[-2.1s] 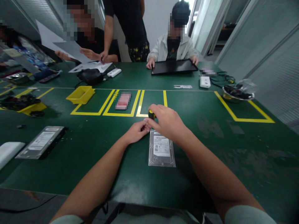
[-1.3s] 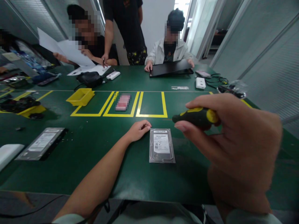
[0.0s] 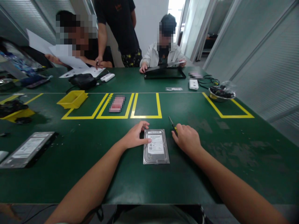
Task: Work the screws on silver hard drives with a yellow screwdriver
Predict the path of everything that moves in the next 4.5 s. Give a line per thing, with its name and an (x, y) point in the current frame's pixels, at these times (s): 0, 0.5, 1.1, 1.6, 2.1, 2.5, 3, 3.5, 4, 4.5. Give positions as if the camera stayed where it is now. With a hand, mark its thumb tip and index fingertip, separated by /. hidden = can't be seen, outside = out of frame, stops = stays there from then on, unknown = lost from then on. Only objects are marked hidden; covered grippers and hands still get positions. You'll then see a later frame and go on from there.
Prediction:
right hand: (174, 131)/(178, 131) (175, 129)/(180, 128) (175, 132)/(177, 126) (176, 133)/(177, 127) (191, 126)/(193, 126) (230, 125)/(235, 126) (235, 128)/(241, 130) (238, 128)/(244, 131) (238, 131)/(241, 132) (239, 132)/(240, 129)

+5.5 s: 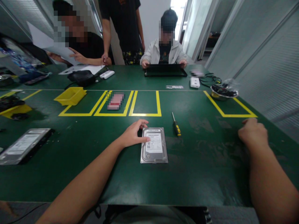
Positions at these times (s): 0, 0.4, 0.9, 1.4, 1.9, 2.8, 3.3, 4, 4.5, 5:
left hand: (149, 140)/(148, 123) (149, 140)/(148, 124) (148, 140)/(148, 124) (148, 140)/(148, 124) (148, 139)/(148, 124) (150, 139)/(148, 123) (150, 127)/(147, 123) (150, 125)/(147, 123) (161, 138)/(161, 135) (161, 136)/(162, 136)
right hand: (244, 125)/(246, 123) (233, 119)/(232, 116) (183, 127)/(178, 128) (165, 131)/(164, 129) (162, 137)/(162, 136) (161, 139)/(159, 138) (161, 140)/(160, 139) (163, 136)/(162, 136) (165, 134)/(165, 135) (163, 134)/(164, 134)

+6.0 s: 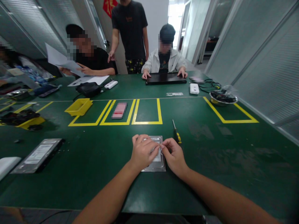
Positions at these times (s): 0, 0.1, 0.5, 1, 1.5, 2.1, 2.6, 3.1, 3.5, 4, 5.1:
left hand: (158, 146)/(159, 146) (158, 146)/(158, 147) (155, 146)/(153, 147) (151, 141)/(151, 144) (153, 143)/(154, 143) (150, 142)/(151, 143) (149, 139)/(152, 140) (153, 136)/(154, 137) (156, 141)/(158, 141) (159, 143)/(161, 143) (160, 141)/(162, 141)
right hand: (162, 145)/(162, 146) (162, 145)/(161, 147) (161, 148)/(159, 149) (151, 175)/(152, 154) (152, 175)/(152, 152) (153, 176)/(153, 154) (153, 175)/(153, 153) (154, 176)/(155, 153) (154, 176)/(154, 154) stops

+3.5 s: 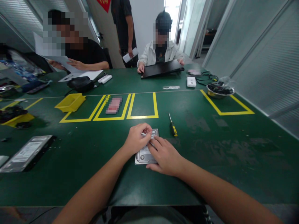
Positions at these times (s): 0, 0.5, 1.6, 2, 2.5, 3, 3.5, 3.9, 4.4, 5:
left hand: (149, 133)/(151, 133) (152, 135)/(154, 135) (153, 133)/(155, 133) (152, 132)/(154, 132) (154, 128)/(155, 129) (157, 128)/(158, 128) (158, 129)/(159, 129) stops

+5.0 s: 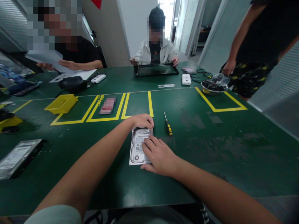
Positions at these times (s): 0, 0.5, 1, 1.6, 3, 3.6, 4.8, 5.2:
yellow and black screwdriver: (168, 126) (168, 126) (168, 126) (168, 126) (163, 123) (158, 105) (147, 113) (148, 113)
left hand: (152, 130)/(152, 128) (151, 130)/(152, 128) (151, 130)/(153, 129) (148, 125)/(149, 125) (148, 133)/(147, 132) stops
right hand: (142, 169)/(142, 145) (142, 169)/(142, 146) (142, 169)/(142, 146) (140, 170)/(142, 148) (162, 125)/(160, 123) (152, 105)/(154, 103) (141, 113)/(144, 111) (142, 113)/(145, 111)

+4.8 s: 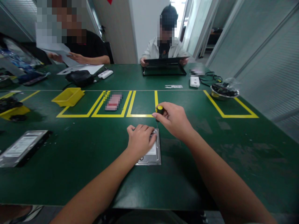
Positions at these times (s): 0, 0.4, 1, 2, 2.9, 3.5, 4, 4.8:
right hand: (153, 113)/(156, 111) (154, 114)/(157, 112) (154, 114)/(157, 112) (155, 113)/(159, 111) (161, 112)/(157, 106) (159, 115)/(155, 111) (162, 113)/(153, 109) (155, 111)/(157, 108)

